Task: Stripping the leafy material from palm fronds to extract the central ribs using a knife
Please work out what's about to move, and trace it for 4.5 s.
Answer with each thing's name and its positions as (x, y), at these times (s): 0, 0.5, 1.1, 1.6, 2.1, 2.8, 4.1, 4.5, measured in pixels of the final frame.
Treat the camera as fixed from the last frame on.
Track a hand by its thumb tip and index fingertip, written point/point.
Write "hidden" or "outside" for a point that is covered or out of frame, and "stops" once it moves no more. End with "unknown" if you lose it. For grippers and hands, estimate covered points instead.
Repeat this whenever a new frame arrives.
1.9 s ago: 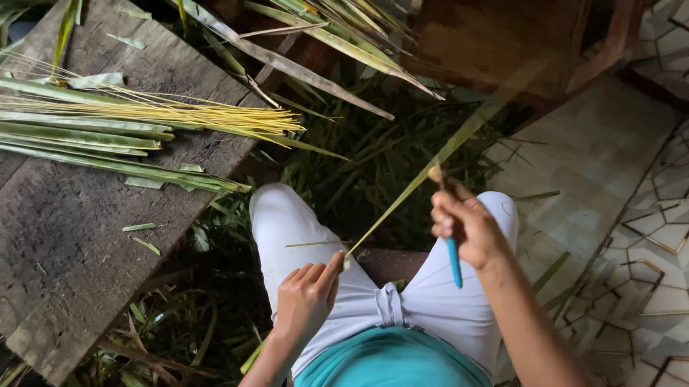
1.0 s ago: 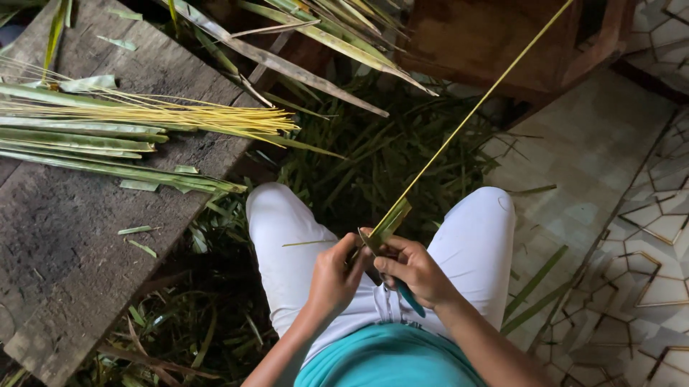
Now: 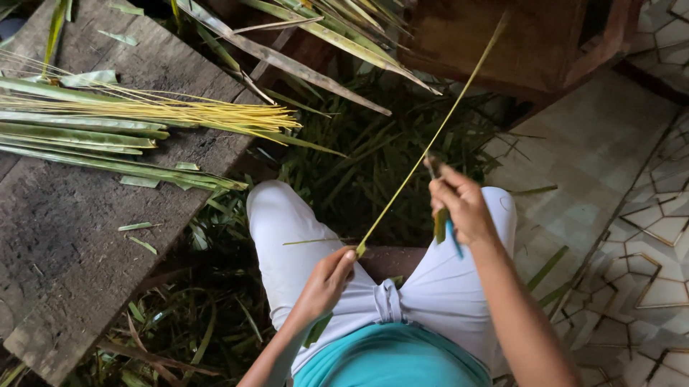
blue-handled knife: (445, 209) (393, 261) (403, 263) (426, 244) (440, 232) (443, 227) (425, 257) (395, 277)
palm leaflet with exposed yellow rib: (420, 161) (423, 145) (393, 143) (411, 163) (450, 158) (435, 171) (443, 148) (458, 145)
left hand: (351, 255)/(354, 272) (361, 249)/(364, 250) (349, 257)/(357, 252) (354, 265)/(360, 272) (343, 269)/(346, 261) (348, 269)/(359, 289) (364, 265)/(367, 269) (370, 255)/(380, 241)
right hand: (433, 186)/(428, 162) (378, 248)/(365, 223) (385, 247)/(370, 214) (418, 216)/(402, 192) (430, 209)/(414, 189) (438, 208)/(422, 184) (416, 238)/(398, 203) (381, 269)/(366, 239)

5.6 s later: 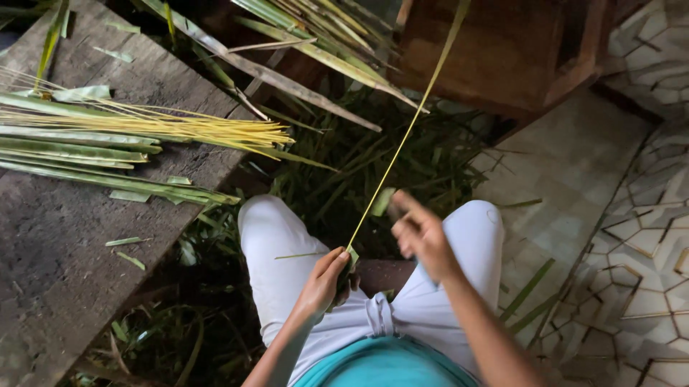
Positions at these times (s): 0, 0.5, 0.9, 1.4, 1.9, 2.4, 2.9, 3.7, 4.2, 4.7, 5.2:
blue-handled knife: (413, 239) (389, 292) (409, 275) (389, 281) (412, 264) (427, 240) (422, 258) (412, 264) (388, 278) (399, 279) (420, 239)
palm leaflet with exposed yellow rib: (401, 147) (441, 138) (444, 146) (444, 137) (420, 146) (446, 149) (436, 154) (451, 140) (486, 137) (462, 139) (447, 132)
left hand: (343, 255)/(351, 266) (365, 265)/(371, 267) (366, 277)/(354, 274) (357, 261)/(362, 261) (353, 267)/(352, 274) (345, 275)/(349, 257) (348, 277)/(359, 284) (360, 267)/(361, 267) (362, 259)/(371, 247) (365, 255)/(367, 266) (353, 253)/(357, 260)
right hand: (397, 229)/(398, 194) (372, 272)/(358, 246) (390, 252)/(373, 230) (374, 267)/(358, 240) (396, 243)/(380, 213) (420, 217)/(408, 196) (411, 230)/(395, 210) (399, 248)/(382, 216) (371, 275)/(358, 248) (384, 271)/(369, 248) (403, 222)/(399, 199)

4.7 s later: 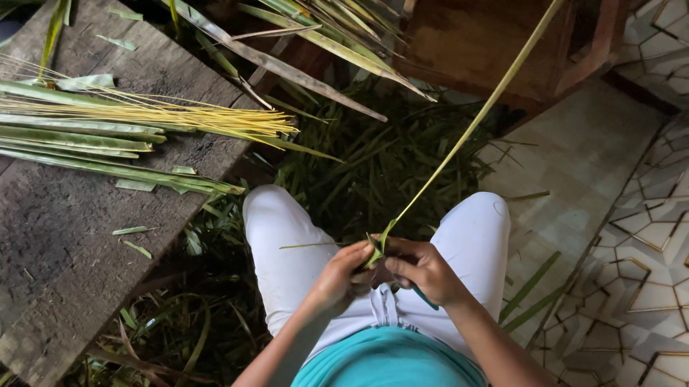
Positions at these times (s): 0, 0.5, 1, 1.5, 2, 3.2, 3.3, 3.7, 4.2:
blue-handled knife: (402, 273) (424, 233) (398, 260) (402, 264) (403, 265) (420, 246) (442, 230) (448, 253) (410, 267)
palm leaflet with exposed yellow rib: (468, 131) (452, 124) (454, 121) (486, 130) (459, 115) (440, 127) (471, 130) (294, 199) (305, 246)
left hand: (368, 248)/(370, 259) (356, 246)/(360, 253) (363, 233)/(361, 253) (364, 246)/(363, 251) (358, 235)/(356, 258) (369, 249)/(367, 251) (366, 248)/(365, 248) (341, 212)/(345, 209) (385, 243)/(387, 247)
right hand: (387, 264)/(372, 241) (407, 216)/(403, 193) (382, 245)/(376, 226) (383, 246)/(374, 226) (384, 251)/(374, 224) (405, 228)/(399, 203) (432, 202)/(428, 198) (435, 224)/(431, 239) (403, 243)/(393, 225)

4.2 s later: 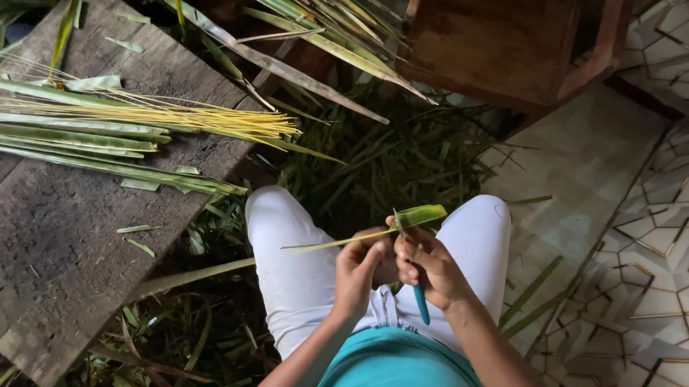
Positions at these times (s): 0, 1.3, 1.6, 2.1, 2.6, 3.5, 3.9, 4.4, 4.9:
blue-handled knife: (411, 268) (416, 234) (440, 209) (402, 252) (419, 247) (427, 241) (416, 257) (405, 270) (417, 250)
palm leaflet with exposed yellow rib: (307, 247) (384, 231) (371, 240) (374, 230) (367, 230) (367, 231) (378, 234) (375, 232) (375, 239)
left hand: (387, 245)/(389, 248) (379, 250)/(385, 242) (363, 262)/(371, 257) (369, 242)/(378, 242) (362, 251)/(366, 246) (358, 254)/(364, 247) (367, 253)/(373, 246) (365, 251)/(372, 248) (363, 261)/(371, 255)
right hand: (404, 244)/(394, 227) (400, 230)/(405, 200) (426, 194)/(427, 165) (387, 237)/(381, 214) (400, 226)/(395, 200) (411, 213)/(407, 193) (401, 228)/(393, 209) (384, 253)/(377, 227) (403, 223)/(394, 207)

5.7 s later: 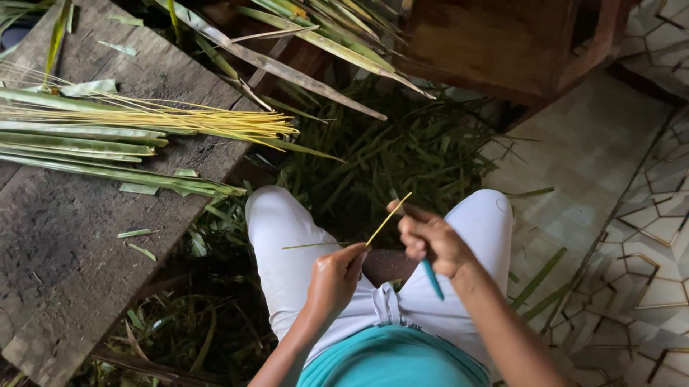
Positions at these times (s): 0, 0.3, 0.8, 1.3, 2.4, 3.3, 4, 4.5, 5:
blue-handled knife: (419, 247) (441, 214) (407, 262) (416, 252) (403, 268) (443, 254) (426, 248) (430, 251) (435, 247)
palm leaflet with exposed yellow rib: (374, 236) (365, 238) (375, 236) (364, 234) (367, 238) (164, 125) hidden hidden hidden
left hand: (363, 256)/(369, 247) (354, 260)/(363, 253) (363, 257)/(372, 256) (356, 255)/(361, 250) (357, 259)/(365, 249) (250, 140)/(249, 130) unknown
right hand: (405, 223)/(393, 203) (436, 186)/(428, 168) (393, 243)/(380, 223) (398, 233)/(385, 210) (387, 240)/(377, 227) (434, 227)/(425, 214) (420, 226)/(411, 211) (423, 226)/(414, 212) (427, 222)/(418, 209)

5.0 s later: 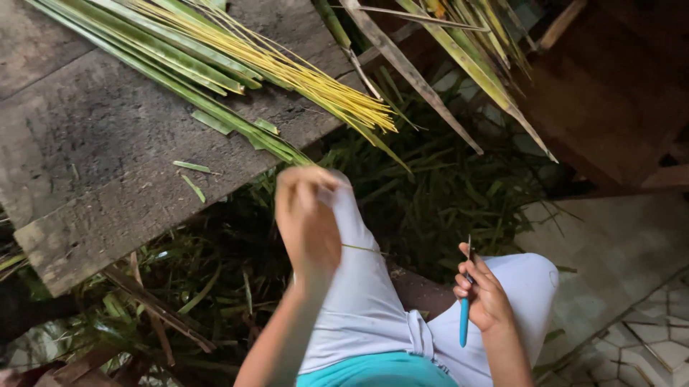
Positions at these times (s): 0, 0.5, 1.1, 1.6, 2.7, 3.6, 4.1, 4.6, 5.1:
blue-handled knife: (466, 291) (456, 286) (456, 292) (454, 293) (450, 300) (476, 311) (479, 316) (486, 326) (483, 327)
long green palm leaflet: (162, 84) (162, 84) (132, 63) (133, 87) (384, 106) (669, 225) (673, 224) outside (657, 225)
left hand: (305, 191)/(317, 192) (273, 151)/(266, 148) (284, 134)/(282, 141) (239, 180)/(248, 169) (332, 239)/(334, 211) (456, 314)/(465, 266) (459, 287)/(452, 290) (453, 291)/(447, 307) (449, 296)/(453, 283)
right hand: (469, 265)/(463, 247) (460, 259)/(453, 242) (461, 264)/(456, 248) (460, 264)/(454, 248) (452, 277)/(443, 256) (473, 291)/(472, 267) (462, 295)/(465, 294) (470, 310)/(473, 315) (466, 294)/(466, 301)

